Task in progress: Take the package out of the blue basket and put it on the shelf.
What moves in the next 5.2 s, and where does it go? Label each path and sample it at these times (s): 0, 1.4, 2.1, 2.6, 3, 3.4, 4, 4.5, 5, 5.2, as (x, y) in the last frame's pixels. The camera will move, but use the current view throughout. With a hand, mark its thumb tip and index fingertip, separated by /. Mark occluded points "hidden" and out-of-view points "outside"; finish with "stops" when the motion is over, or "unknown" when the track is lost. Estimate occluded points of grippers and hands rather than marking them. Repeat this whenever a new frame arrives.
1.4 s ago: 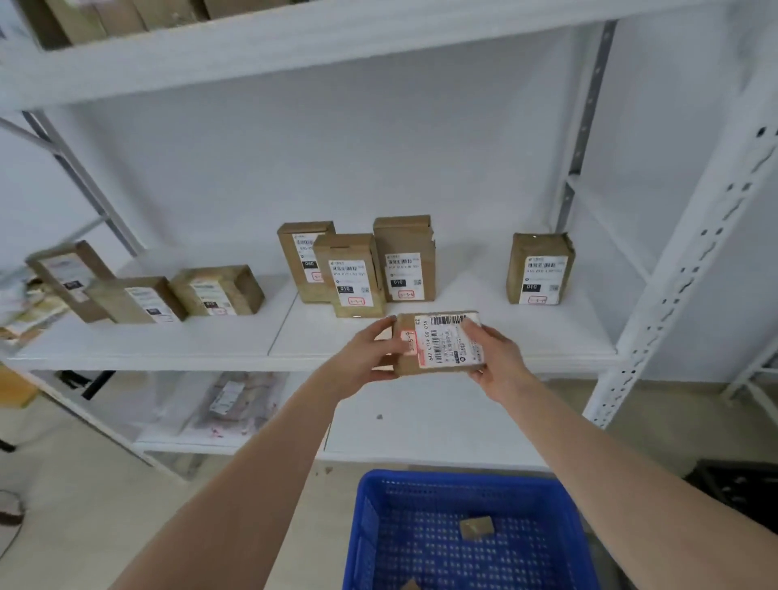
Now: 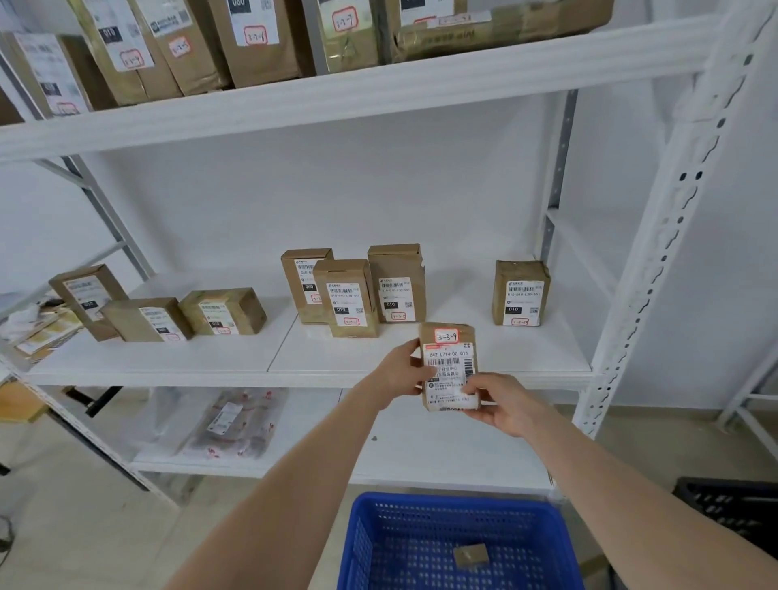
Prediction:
small cardboard box with red-striped label: (449, 366) (443, 324) (443, 327) (446, 326) (448, 321) (450, 311) (451, 303) (449, 298) (443, 301) (443, 301)
left hand: (435, 373)/(433, 345) (427, 316)/(431, 299) (416, 329)/(433, 315) (419, 330)/(434, 316) (418, 331)/(436, 309) (423, 312)/(441, 294) (429, 304)/(446, 280) (431, 303)/(445, 274) (424, 314)/(439, 286) (421, 346)/(432, 316)
right hand: (463, 395)/(460, 384) (455, 339)/(457, 326) (459, 344)/(458, 342) (460, 342)/(459, 341) (461, 335)/(462, 337) (463, 326)/(463, 328) (465, 318)/(463, 318) (465, 326)/(468, 317) (461, 340)/(466, 312) (458, 360)/(460, 326)

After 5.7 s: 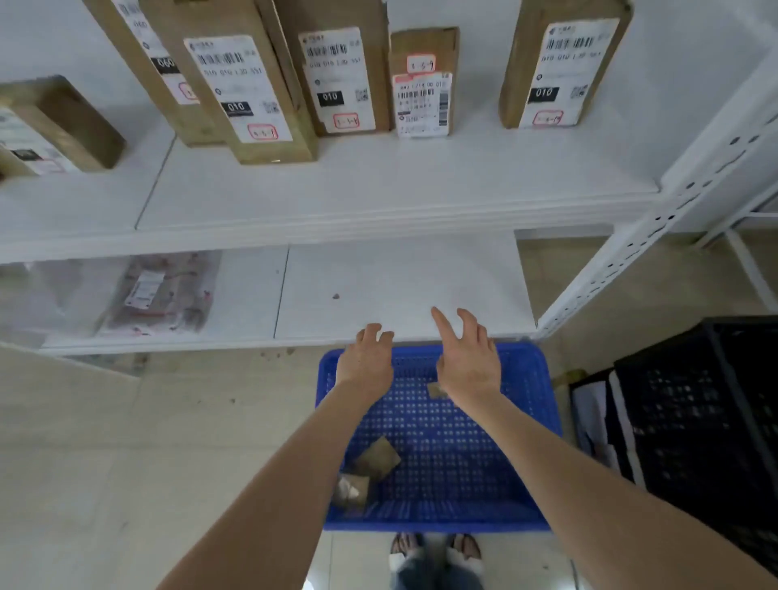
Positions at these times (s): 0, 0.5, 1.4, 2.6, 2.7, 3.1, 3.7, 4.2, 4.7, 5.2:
taped cardboard box with 010 label: (351, 491) (351, 491) (360, 492) (431, 181) (436, 159) (447, 46) outside outside hidden hidden
left hand: (378, 359)/(387, 326) (369, 460)/(359, 449) (352, 464)/(342, 468) (360, 248)/(364, 135) (343, 213)/(374, 87) (382, 82)/(338, 86) (367, 30)/(343, 17) outside unknown
right hand: (447, 354)/(438, 305) (403, 454)/(417, 440) (366, 463)/(366, 477) (520, 117)/(429, 201) (514, 92)/(440, 170) (477, 147)/(453, 97) (450, 94)/(450, 74) (403, 87)/(398, 53) outside unknown

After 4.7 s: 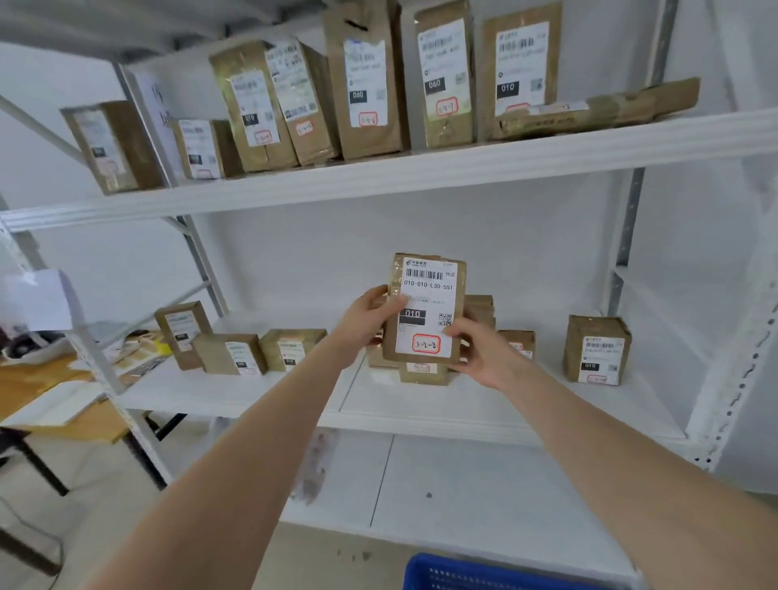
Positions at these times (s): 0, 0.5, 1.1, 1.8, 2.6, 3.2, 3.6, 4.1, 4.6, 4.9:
taped cardboard box with 010 label: (425, 308) (181, 215) (95, 126) (82, 126) (53, 120) (61, 140) (75, 154) (75, 155) (85, 155) (86, 153)
left hand: (407, 297)/(394, 290) (164, 203)/(176, 192) (68, 120)/(91, 115) (67, 108)/(84, 106) (52, 111)/(52, 86) (55, 134)/(56, 103) (83, 143)/(72, 100) (93, 140)/(88, 101) (99, 139)/(93, 101) (106, 140)/(98, 100)
right hand: (442, 334)/(438, 309) (207, 224)/(236, 199) (119, 133)/(150, 103) (101, 130)/(130, 108) (78, 119)/(99, 111) (87, 137)/(103, 116) (104, 159)/(116, 140) (117, 165)/(115, 132) (130, 164)/(137, 164) (133, 166)/(137, 160)

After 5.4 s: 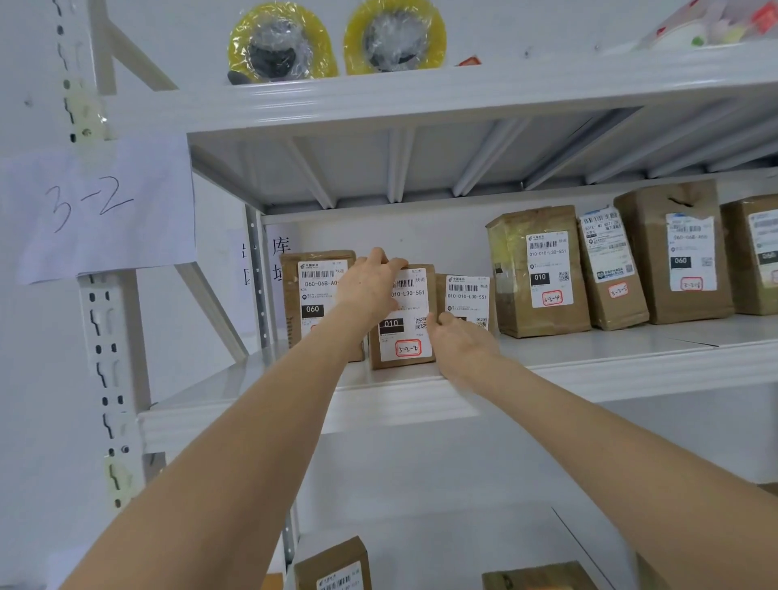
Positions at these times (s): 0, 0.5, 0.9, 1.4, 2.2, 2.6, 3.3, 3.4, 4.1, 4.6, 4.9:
left hand: (394, 298)/(402, 252) (390, 295)/(400, 255) (387, 296)/(397, 257) (384, 293)/(395, 260) (383, 291)/(396, 255) (380, 292)/(393, 257) (479, 350)/(488, 316) (525, 372)/(533, 337) outside outside outside
right hand: (452, 345)/(433, 308) (450, 340)/(428, 314) (443, 337)/(423, 318) (433, 331)/(421, 321) (431, 333)/(418, 321) (439, 332)/(420, 308) (544, 370)/(524, 333) (580, 390)/(559, 350) outside outside outside

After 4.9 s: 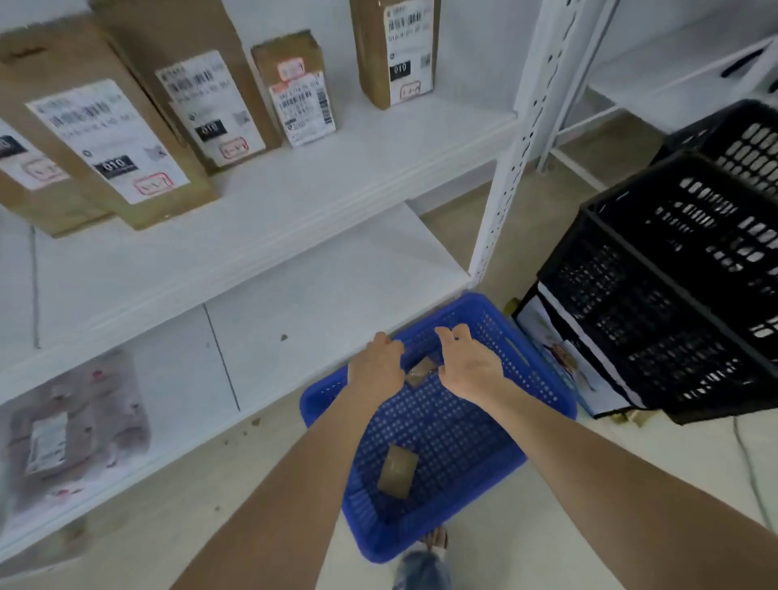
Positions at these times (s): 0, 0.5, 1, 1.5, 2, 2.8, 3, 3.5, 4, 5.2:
small flat taped cardboard box: (421, 371) (421, 371) (420, 370) (421, 364) (397, 278) outside outside hidden outside outside
left hand: (397, 365)/(398, 351) (424, 386)/(418, 372) (420, 375)/(404, 377) (408, 370)/(397, 375) (375, 280)/(363, 274) outside unknown
right hand: (442, 363)/(441, 325) (457, 374)/(450, 353) (418, 375)/(426, 356) (433, 363)/(428, 357) (420, 257)/(414, 265) outside outside unknown

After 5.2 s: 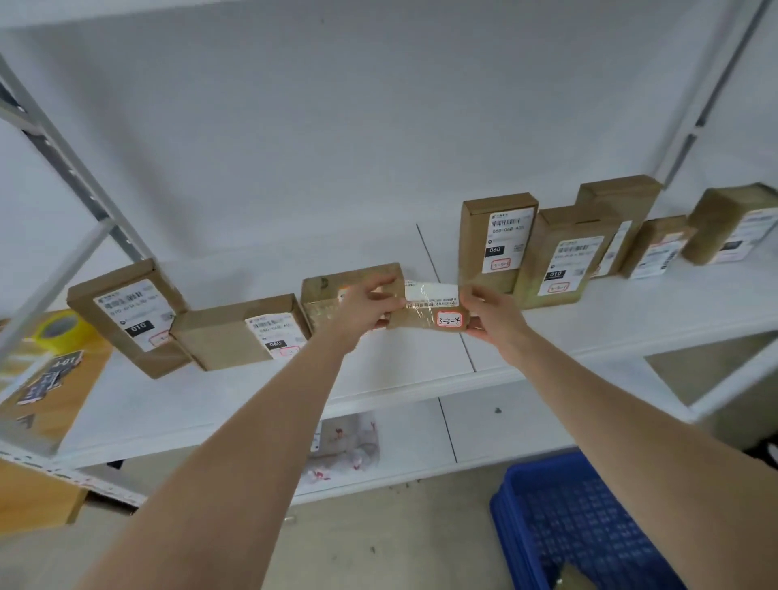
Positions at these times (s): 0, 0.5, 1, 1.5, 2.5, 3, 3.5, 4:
small flat taped cardboard box: (430, 305) (460, 344) (466, 347) (462, 338) (448, 310) (446, 307) stops
left hand: (404, 306)/(401, 281) (442, 365)/(440, 334) (440, 357)/(454, 339) (431, 375)/(450, 354) (420, 312)/(436, 296) stops
right hand: (458, 295)/(454, 292) (499, 346)/(490, 332) (499, 348)/(490, 333) (496, 347)/(491, 349) (481, 316)/(470, 320) (482, 316)/(468, 319) (478, 320)/(468, 309) (476, 322)/(469, 307)

